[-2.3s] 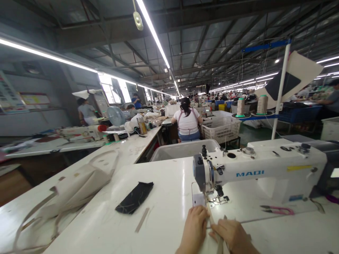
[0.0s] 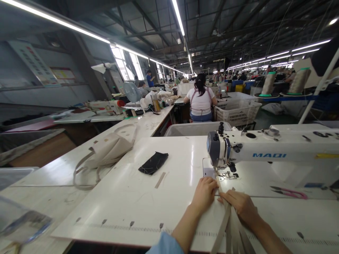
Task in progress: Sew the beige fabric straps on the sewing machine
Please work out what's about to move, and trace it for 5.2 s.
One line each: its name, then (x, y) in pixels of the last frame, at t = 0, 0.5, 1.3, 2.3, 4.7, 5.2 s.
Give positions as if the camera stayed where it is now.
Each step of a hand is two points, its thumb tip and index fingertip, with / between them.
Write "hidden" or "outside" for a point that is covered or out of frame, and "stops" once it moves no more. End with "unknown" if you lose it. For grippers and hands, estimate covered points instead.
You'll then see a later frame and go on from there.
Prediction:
bunch of beige fabric straps: (238, 231) (234, 218) (242, 226) (246, 237) hidden hidden
beige fabric strap: (225, 219) (225, 206) (221, 195) hidden hidden hidden
left hand: (213, 189)/(220, 190) (212, 189)/(218, 189) (215, 188)/(220, 189) (213, 187)/(220, 181) unknown
right hand: (223, 201)/(219, 197) (228, 198)/(218, 192) (229, 197)/(224, 187) (229, 194)/(220, 188) unknown

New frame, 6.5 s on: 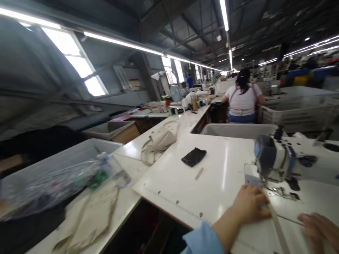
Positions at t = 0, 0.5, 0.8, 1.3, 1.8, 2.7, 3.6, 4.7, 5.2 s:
bunch of beige fabric straps: hidden hidden hidden (318, 252) outside (313, 253) (304, 251) outside outside
beige fabric strap: (278, 226) (276, 227) (276, 228) (274, 230) (275, 231) (272, 218) hidden hidden hidden
left hand: (275, 219)/(269, 204) (278, 225)/(274, 212) (274, 220)/(268, 207) (267, 201)/(268, 196) (267, 199)/(269, 195) (261, 194)/(267, 195) (259, 192)/(267, 194) (258, 190)/(267, 186) (259, 190)/(267, 185)

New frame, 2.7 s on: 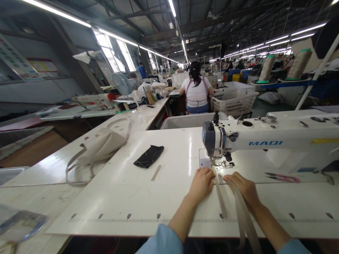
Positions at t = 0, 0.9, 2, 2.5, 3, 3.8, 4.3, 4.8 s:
bunch of beige fabric straps: (244, 214) (240, 215) (238, 218) (238, 218) (234, 213) hidden hidden hidden
beige fabric strap: hidden hidden (226, 205) (225, 203) (223, 197) (218, 190) (215, 186) (217, 189)
left hand: (212, 180)/(216, 179) (210, 178)/(216, 178) (210, 177)/(216, 171) (210, 176)/(216, 170) (210, 177)/(215, 171) (210, 186)/(214, 181) stops
right hand: (227, 181)/(225, 180) (224, 184)/(222, 183) (216, 178)/(215, 175) (216, 177)/(214, 175) (215, 178)/(213, 174) (218, 192)/(214, 186) unknown

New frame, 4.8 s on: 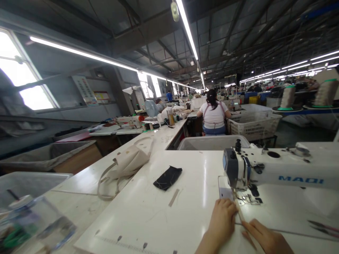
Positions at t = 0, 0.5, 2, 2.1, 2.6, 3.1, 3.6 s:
bunch of beige fabric straps: hidden outside (258, 248) (260, 251) outside outside outside
beige fabric strap: (245, 226) (250, 233) (245, 226) (247, 229) (250, 235) (252, 240) (255, 246)
left hand: (235, 216)/(240, 214) (234, 210)/(241, 209) (232, 209)/(239, 210) (232, 209)/(239, 210) (235, 211)/(242, 211) stops

